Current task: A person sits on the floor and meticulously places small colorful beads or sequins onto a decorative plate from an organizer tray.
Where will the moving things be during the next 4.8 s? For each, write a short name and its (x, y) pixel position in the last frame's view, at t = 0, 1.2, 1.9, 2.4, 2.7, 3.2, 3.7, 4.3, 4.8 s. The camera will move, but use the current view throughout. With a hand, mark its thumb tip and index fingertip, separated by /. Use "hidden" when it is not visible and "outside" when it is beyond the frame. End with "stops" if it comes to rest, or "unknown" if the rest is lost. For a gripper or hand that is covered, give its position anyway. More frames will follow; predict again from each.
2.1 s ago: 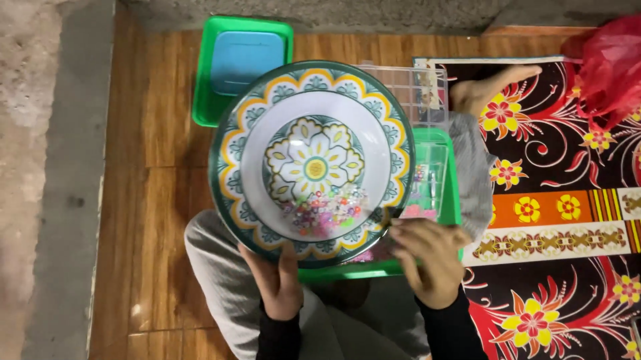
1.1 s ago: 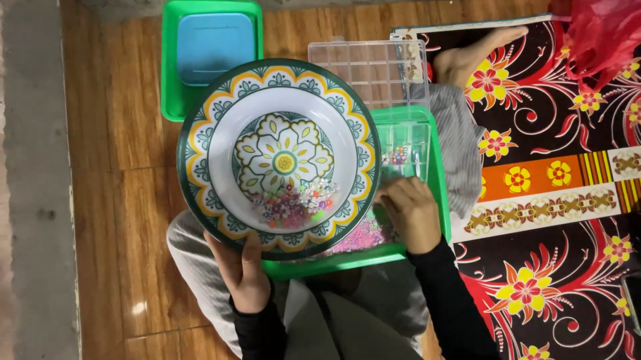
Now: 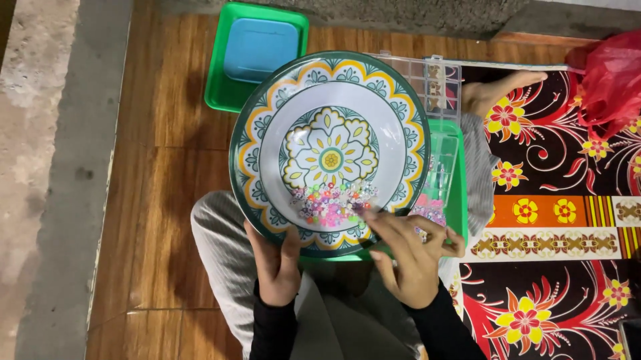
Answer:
right hand: (366, 247)/(368, 215) (375, 247)/(368, 202) (381, 256)/(369, 216) (392, 252)/(370, 207) (392, 252)/(371, 213) (395, 253)/(368, 210) (391, 263)/(369, 212) (364, 253)/(352, 208) (375, 257)/(356, 214)

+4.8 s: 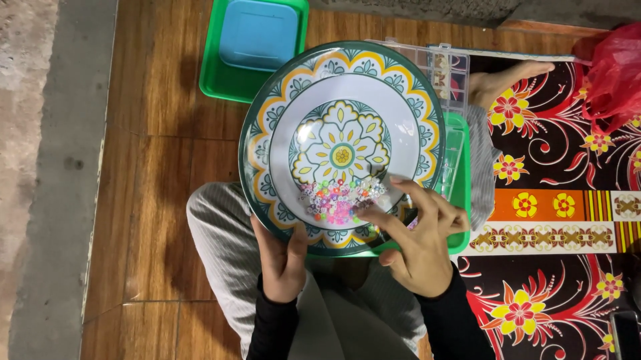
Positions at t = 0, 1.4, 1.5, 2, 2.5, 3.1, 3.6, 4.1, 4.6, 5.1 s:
green-rimmed floral plate: (343, 148) (344, 150) (343, 148) (344, 148) (343, 147) (343, 148) (344, 148) (341, 149) (338, 154) (332, 161)
right hand: (381, 255)/(359, 210) (397, 257)/(373, 212) (397, 262)/(374, 214) (403, 263)/(370, 210) (415, 268)/(376, 217) (397, 257)/(363, 207) (391, 266)/(356, 213) (422, 266)/(384, 220) (369, 244)/(361, 227) (388, 254)/(376, 242)

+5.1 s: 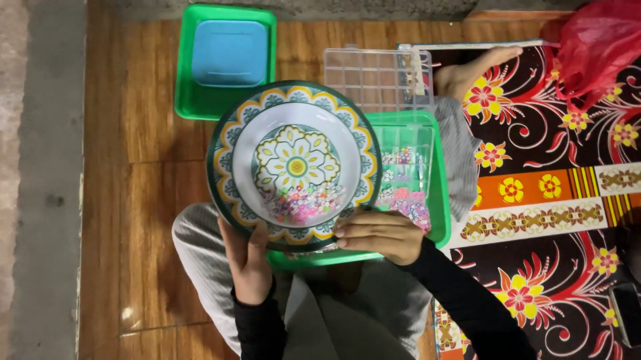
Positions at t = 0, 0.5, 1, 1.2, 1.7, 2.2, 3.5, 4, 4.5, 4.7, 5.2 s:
green-rimmed floral plate: (294, 166) (291, 163) (283, 162) (280, 161) (318, 161) (323, 157) (325, 159) (324, 157) stops
left hand: (261, 231)/(237, 199) (259, 232)/(232, 201) (256, 235)/(223, 201) (252, 233)/(220, 201) (280, 239)/(253, 204) (285, 240)/(257, 204) (286, 241)/(264, 210) (284, 240)/(260, 207) (288, 238)/(263, 205) stops
right hand: (351, 250)/(339, 240) (389, 190)/(390, 183) (410, 160)/(407, 152) (408, 159)/(408, 152) (417, 185)/(413, 180) (363, 245)/(352, 204) (368, 258)/(346, 229) (360, 259)/(338, 212) (352, 261)/(333, 203) (313, 279)/(301, 217) (358, 275)/(332, 237)

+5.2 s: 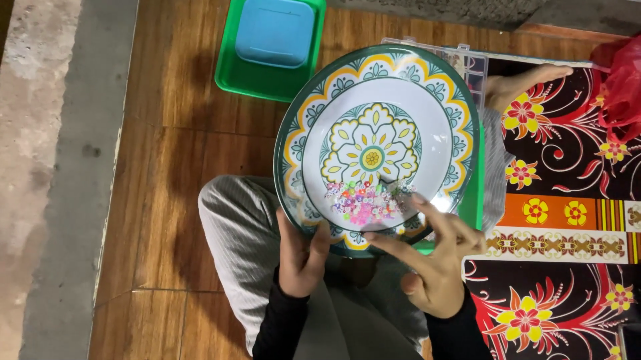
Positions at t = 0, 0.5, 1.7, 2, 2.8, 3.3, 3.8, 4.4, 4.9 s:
green-rimmed floral plate: (377, 151) (378, 154) (378, 157) (377, 155) (382, 161) (399, 175) (430, 184) (442, 183) (438, 179)
left hand: (323, 232)/(306, 196) (325, 233)/(309, 199) (325, 241)/(310, 202) (324, 235)/(310, 199) (328, 238)/(313, 205) (336, 243)/(316, 199) (350, 238)/(344, 194) (356, 232)/(353, 188) (356, 232)/(344, 186)
right hand: (407, 282)/(372, 237) (378, 257)/(365, 210) (352, 255)/(328, 207) (356, 296)/(348, 232) (377, 253)/(374, 199) (439, 225)/(425, 172) (498, 257)/(487, 207) (509, 331)/(461, 266) (492, 308)/(465, 250)

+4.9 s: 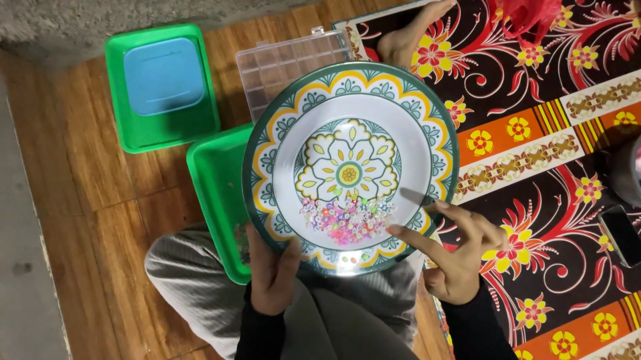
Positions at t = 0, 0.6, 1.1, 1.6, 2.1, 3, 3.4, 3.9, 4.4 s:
green-rimmed floral plate: (351, 169) (361, 165) (363, 163) (363, 162) (363, 163) (356, 159) (347, 163) (286, 152) (190, 154)
left hand: (295, 249)/(265, 210) (304, 244)/(284, 206) (304, 242)/(290, 208) (305, 241)/(290, 206) (306, 242)/(291, 207) (307, 242)/(288, 206) (300, 238)/(279, 206) (259, 252)/(212, 220) (218, 275)/(156, 248)
right hand: (426, 277)/(397, 226) (422, 290)/(387, 249) (419, 278)/(401, 238) (399, 278)/(385, 246) (406, 284)/(386, 248) (364, 273)/(372, 250) (365, 266)/(358, 257) (436, 219)/(435, 219) (383, 202)/(379, 196)

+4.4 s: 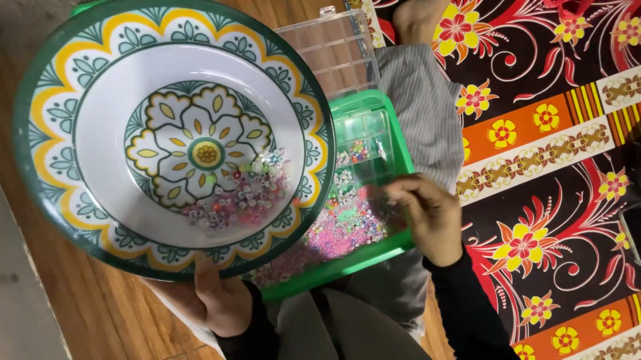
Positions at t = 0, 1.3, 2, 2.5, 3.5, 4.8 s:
green-rimmed floral plate: (175, 138) (187, 143) (192, 147) (213, 146) (226, 147) (266, 155)
left hand: (205, 269)/(137, 238) (216, 269)/(206, 263) (207, 272)/(150, 249) (223, 271)/(157, 242) (227, 267)/(166, 238) (243, 264)/(189, 228)
right hand: (393, 195)/(389, 188) (350, 224)/(338, 203) (349, 223)/(337, 204) (358, 225)/(342, 205) (372, 220)/(359, 198) (403, 219)/(411, 190)

